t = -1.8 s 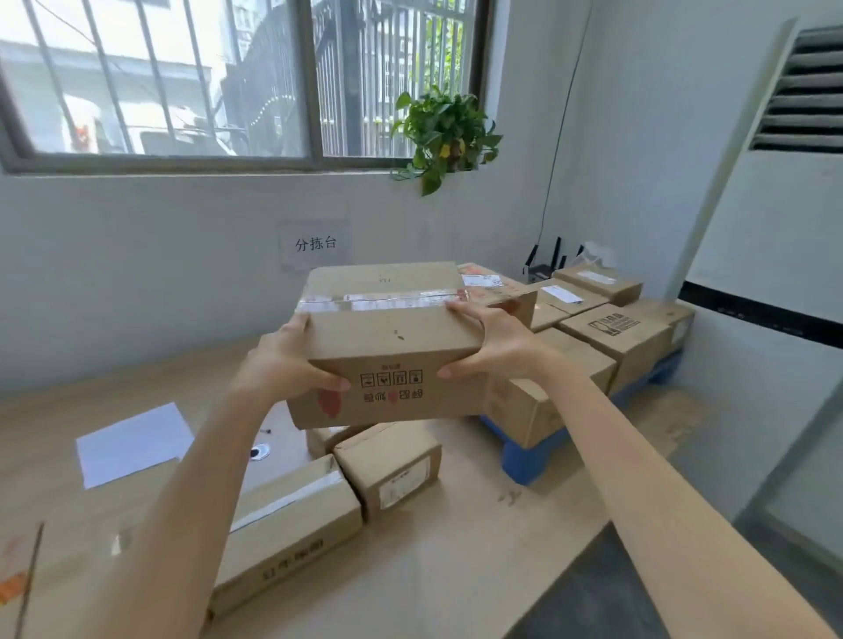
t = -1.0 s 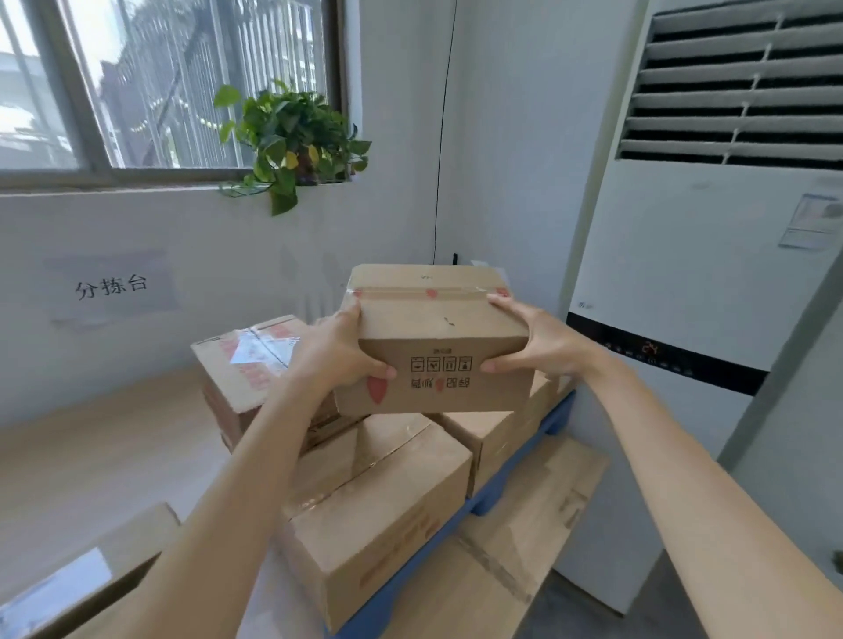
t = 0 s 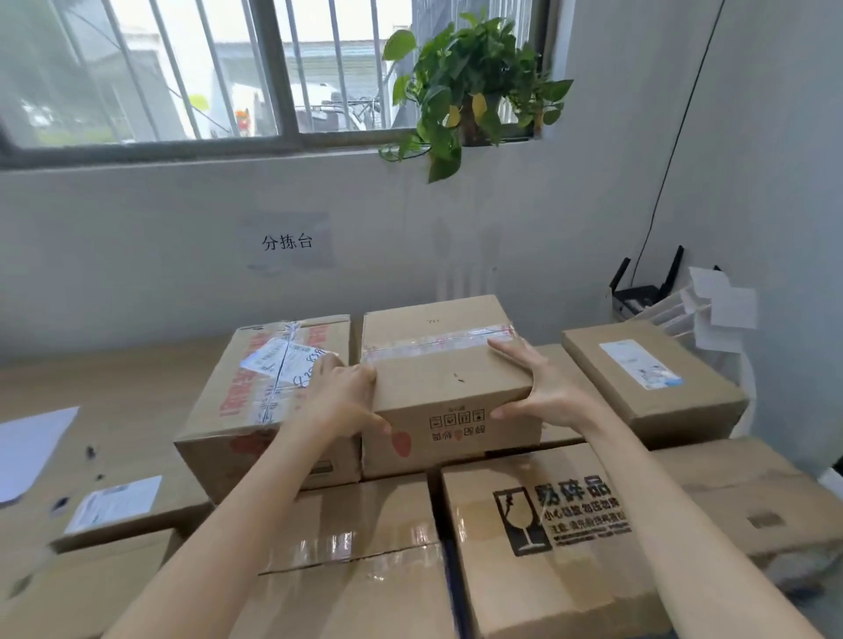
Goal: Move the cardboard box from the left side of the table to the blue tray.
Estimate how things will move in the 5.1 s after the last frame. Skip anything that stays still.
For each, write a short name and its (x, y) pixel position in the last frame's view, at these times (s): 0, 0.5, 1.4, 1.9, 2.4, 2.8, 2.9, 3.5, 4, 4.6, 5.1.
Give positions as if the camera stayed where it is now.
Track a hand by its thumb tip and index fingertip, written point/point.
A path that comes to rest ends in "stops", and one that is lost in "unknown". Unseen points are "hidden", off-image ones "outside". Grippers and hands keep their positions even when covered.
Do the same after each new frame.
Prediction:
cardboard box with red logo and clear tape: (445, 379) (435, 377) (417, 381) stops
left hand: (402, 425)/(372, 377) (392, 420)/(368, 374) (330, 377)/(314, 342) outside outside outside outside outside outside outside outside
right hand: (491, 418)/(486, 342) (480, 417)/(478, 345) (427, 350)/(433, 323) (91, 422)/(114, 380) outside outside outside outside outside outside outside

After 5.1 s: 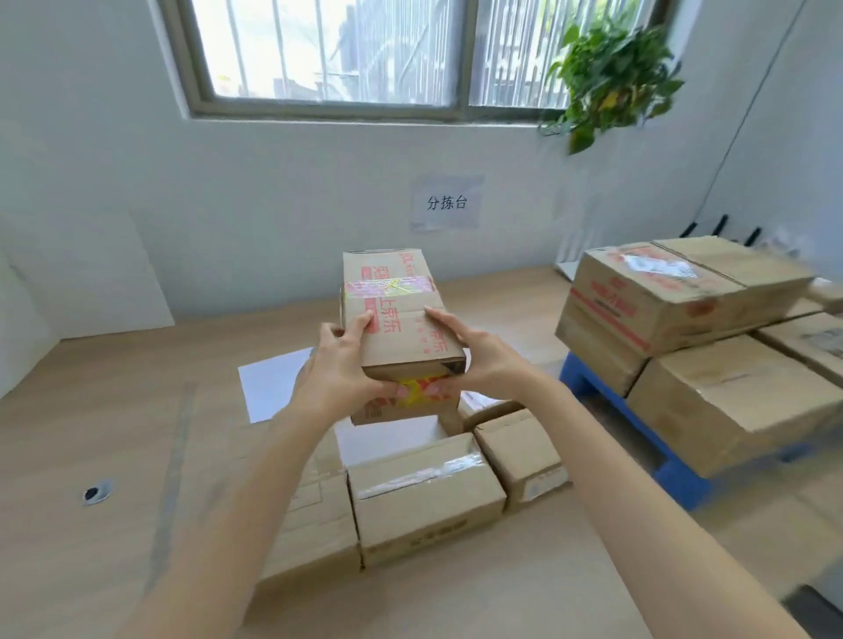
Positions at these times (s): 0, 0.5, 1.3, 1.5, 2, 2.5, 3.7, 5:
cardboard box with red print and yellow striped tape: (399, 332) (776, 295) outside outside outside (819, 260) (826, 260) hidden
left hand: (406, 388)/(373, 306) (788, 345)/(733, 261) outside outside outside/(826, 238) (818, 287)/(795, 252) (822, 285)/(790, 257) (677, 379)/(631, 349)
right hand: (430, 390)/(427, 306) (808, 353)/(792, 267) outside outside outside (831, 294)/(808, 259) (839, 277)/(812, 254) (689, 329)/(655, 297)

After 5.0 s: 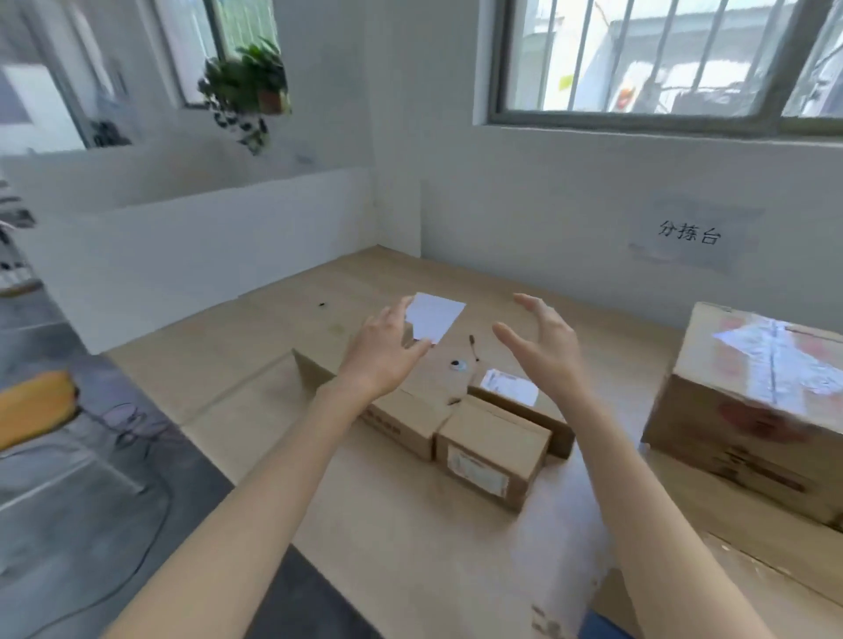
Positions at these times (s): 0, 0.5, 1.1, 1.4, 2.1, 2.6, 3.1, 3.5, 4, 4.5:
cardboard box with square outline printed on top: (329, 366) (329, 366) (348, 341) (352, 340) (317, 259) (321, 224) (432, 256) (738, 365) outside outside
left hand: (430, 335)/(411, 291) (287, 323)/(278, 305) (307, 368)/(312, 327) (306, 369)/(321, 321) (289, 283)/(304, 245) (298, 248)/(316, 206) (403, 284)/(429, 223) (661, 396)/(691, 287) outside outside
right hand: (497, 322)/(515, 292) (338, 319)/(356, 300) (324, 372)/(364, 346) (330, 381)/(358, 347) (315, 297)/(338, 263) (323, 263)/(361, 226) (449, 311)/(497, 251) (782, 481)/outside outside unknown

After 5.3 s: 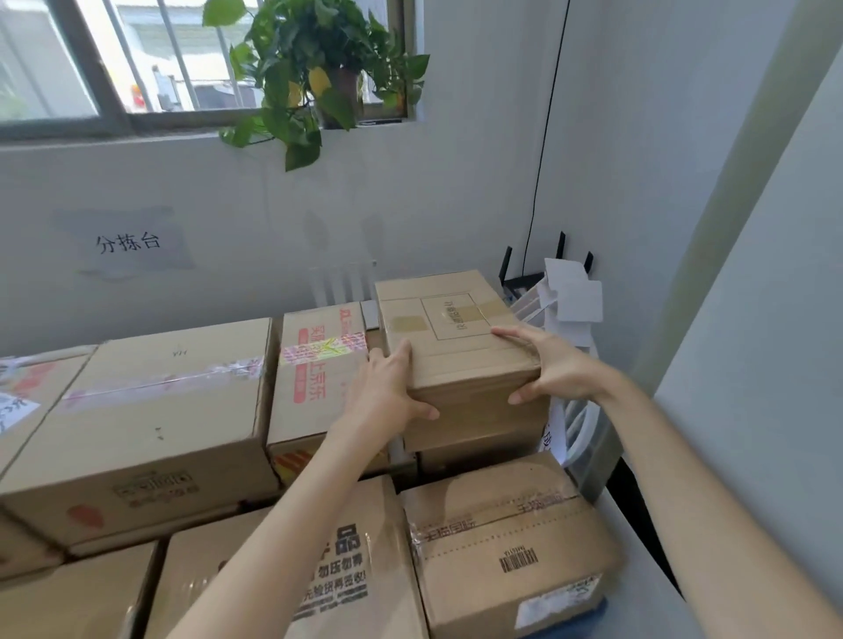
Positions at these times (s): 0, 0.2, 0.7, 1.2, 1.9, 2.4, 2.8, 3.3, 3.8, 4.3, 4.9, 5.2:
cardboard box with square outline printed on top: (456, 353) (447, 354) (443, 355) (445, 353) (437, 344) stops
left hand: (438, 411)/(409, 347) (433, 409)/(401, 349) (432, 412)/(400, 348) (432, 402)/(388, 340) outside outside outside outside outside outside outside outside
right hand: (509, 404)/(492, 328) (501, 405)/(481, 330) (495, 412)/(479, 332) (481, 397)/(478, 319) (51, 394)/(83, 331) outside outside outside outside outside outside outside

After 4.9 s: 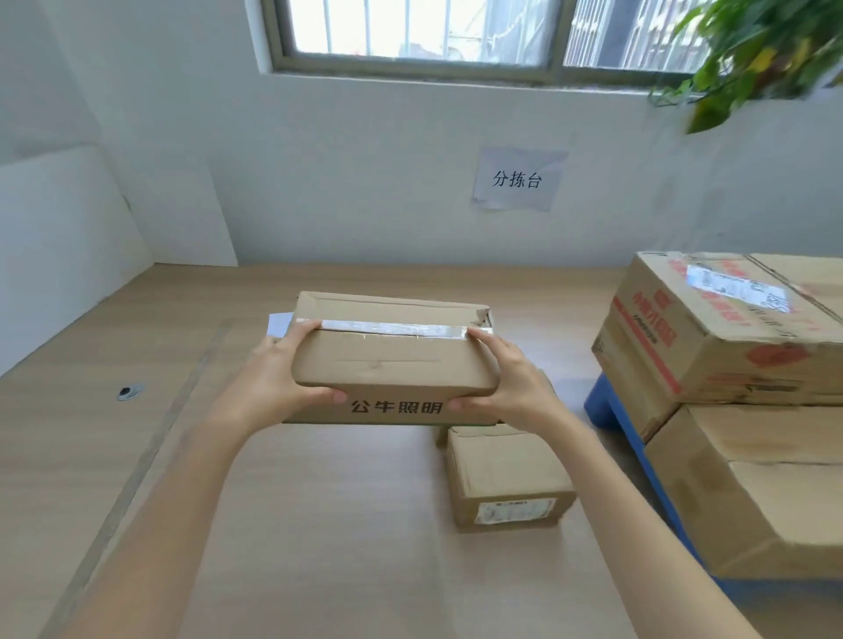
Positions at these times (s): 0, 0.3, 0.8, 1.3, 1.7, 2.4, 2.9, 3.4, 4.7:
long cardboard box with black lettering and green edge: (391, 358) (536, 336) outside outside outside (835, 466) stops
small cardboard box with white side label: (508, 477) (508, 477) (508, 477) (508, 477) (508, 477) (508, 477) (508, 477) (508, 477) (510, 451)
left hand: (347, 396)/(324, 318) (498, 364)/(463, 287) outside/(793, 373) outside/(817, 425) outside/(817, 444) outside/(799, 419) (607, 429)/(577, 409) (480, 443)/(440, 402) (504, 499)/(461, 401)
right hand: (450, 404)/(468, 326) (622, 388)/(641, 301) outside outside outside outside (745, 388)/(730, 350) (555, 432)/(565, 385) (556, 490)/(557, 403)

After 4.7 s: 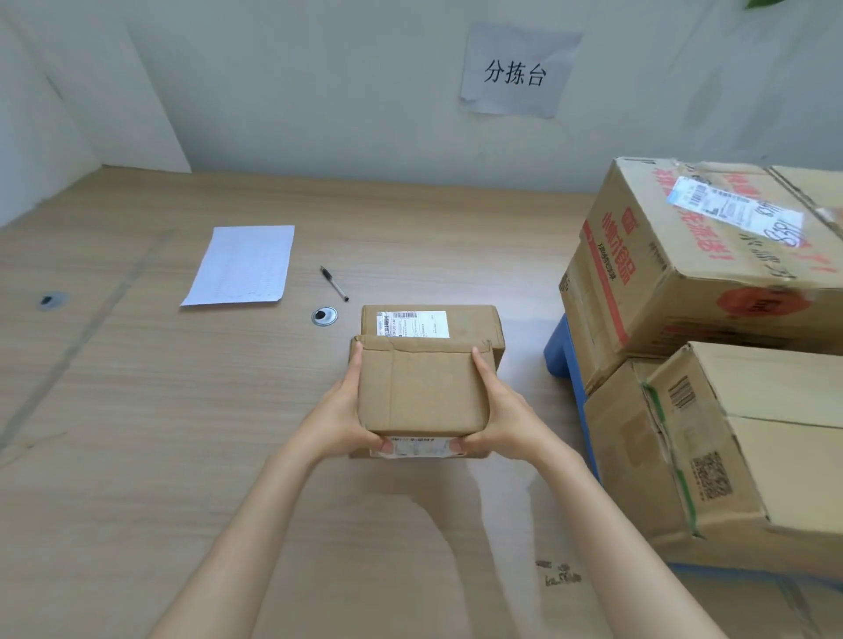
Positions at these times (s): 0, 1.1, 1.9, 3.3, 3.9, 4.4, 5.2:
small cardboard box with white side label: (421, 395) outside outside outside outside hidden hidden

